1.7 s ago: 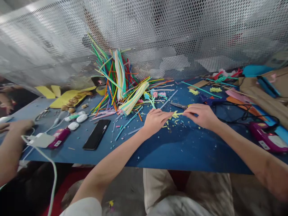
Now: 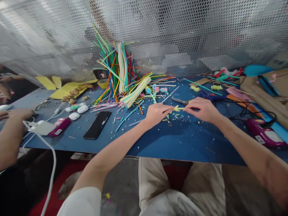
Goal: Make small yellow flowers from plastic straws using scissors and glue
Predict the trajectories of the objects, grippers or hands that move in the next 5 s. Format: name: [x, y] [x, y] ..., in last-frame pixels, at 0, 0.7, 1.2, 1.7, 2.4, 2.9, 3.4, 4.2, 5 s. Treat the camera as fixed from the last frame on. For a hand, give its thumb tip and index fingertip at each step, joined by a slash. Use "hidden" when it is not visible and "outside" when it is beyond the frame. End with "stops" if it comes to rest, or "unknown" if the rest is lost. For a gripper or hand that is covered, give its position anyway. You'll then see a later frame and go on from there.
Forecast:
right hand: [185, 111]/[185, 112] [182, 111]/[180, 109] [183, 109]/[182, 110] [193, 98]/[192, 100] [182, 110]/[181, 111] [183, 110]/[182, 111] [181, 110]/[181, 110] stops

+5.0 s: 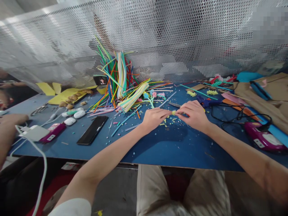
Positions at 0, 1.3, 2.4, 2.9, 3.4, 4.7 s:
blue hot glue gun: [206, 101] [206, 101] [206, 101] [206, 101] hidden [200, 107]
right hand: [177, 114]/[177, 114] [178, 113]/[178, 113] [186, 104]/[183, 101] [211, 100]/[210, 95] unknown

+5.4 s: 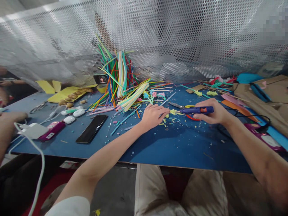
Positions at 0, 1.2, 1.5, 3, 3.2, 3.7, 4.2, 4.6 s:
yellow straw flower with stem: [173, 112] [173, 111] [171, 108] [167, 103] [168, 104] [169, 105] [169, 107] [170, 108]
blue hot glue gun: [198, 110] [205, 97] [206, 94] [207, 109] stops
left hand: [168, 112]/[169, 112] [168, 113]/[169, 112] [165, 109]/[166, 109] [162, 106]/[164, 106] [162, 107]/[164, 106] [163, 107]/[165, 106] [164, 108]/[165, 109] [165, 109]/[165, 109]

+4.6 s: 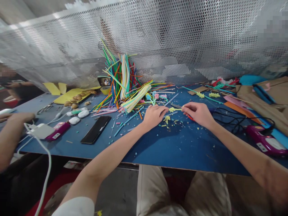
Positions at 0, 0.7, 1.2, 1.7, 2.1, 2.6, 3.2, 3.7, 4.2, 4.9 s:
left hand: [167, 111]/[167, 111] [168, 112]/[168, 112] [170, 114]/[170, 114] [170, 113]/[170, 113] [169, 113]/[169, 113] [170, 113]/[170, 113] [171, 114]/[172, 114] stops
right hand: [182, 109]/[182, 110] [186, 114]/[180, 114] [186, 116]/[179, 115] [185, 115]/[179, 114] [186, 112]/[180, 110] [185, 112]/[182, 111] [180, 113]/[180, 114] stops

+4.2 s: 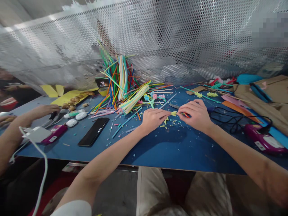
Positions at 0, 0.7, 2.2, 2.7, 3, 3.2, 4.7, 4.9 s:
yellow straw flower with stem: [174, 113] [174, 114] [173, 114] [173, 114] [173, 114] [174, 113] [171, 107] [172, 107]
blue hot glue gun: [209, 110] [209, 110] [209, 110] [209, 110] [209, 110] [209, 110] [198, 108] [197, 108]
left hand: [170, 115]/[171, 114] [170, 115]/[171, 114] [170, 116]/[171, 114] [171, 116]/[170, 115] [171, 116]/[170, 115] [170, 116]/[170, 114] [167, 111]/[167, 110] [167, 111]/[167, 110]
right hand: [179, 113]/[180, 114] [180, 114]/[179, 115] [178, 115]/[178, 114] [180, 113]/[179, 115] [179, 113]/[179, 116] [180, 114]/[180, 114] [195, 113]/[196, 105] [193, 112]/[197, 106]

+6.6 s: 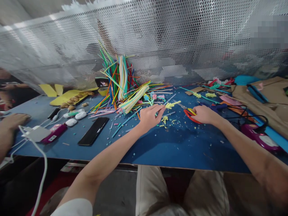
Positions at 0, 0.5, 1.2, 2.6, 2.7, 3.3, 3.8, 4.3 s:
yellow straw flower with stem: [170, 105] [168, 103] [172, 110] [162, 99] [161, 99] [161, 99] [162, 101] [162, 101]
scissors with red and yellow handles: [187, 110] [195, 97] [191, 102] hidden hidden [184, 105] stops
left hand: [164, 109]/[165, 107] [162, 107]/[163, 105] [168, 112]/[168, 111] [159, 104]/[159, 105] stops
right hand: [192, 116]/[194, 116] [189, 104]/[194, 103] [182, 109]/[187, 109] [183, 112]/[189, 107] [183, 112]/[189, 108] [183, 113]/[187, 110] stops

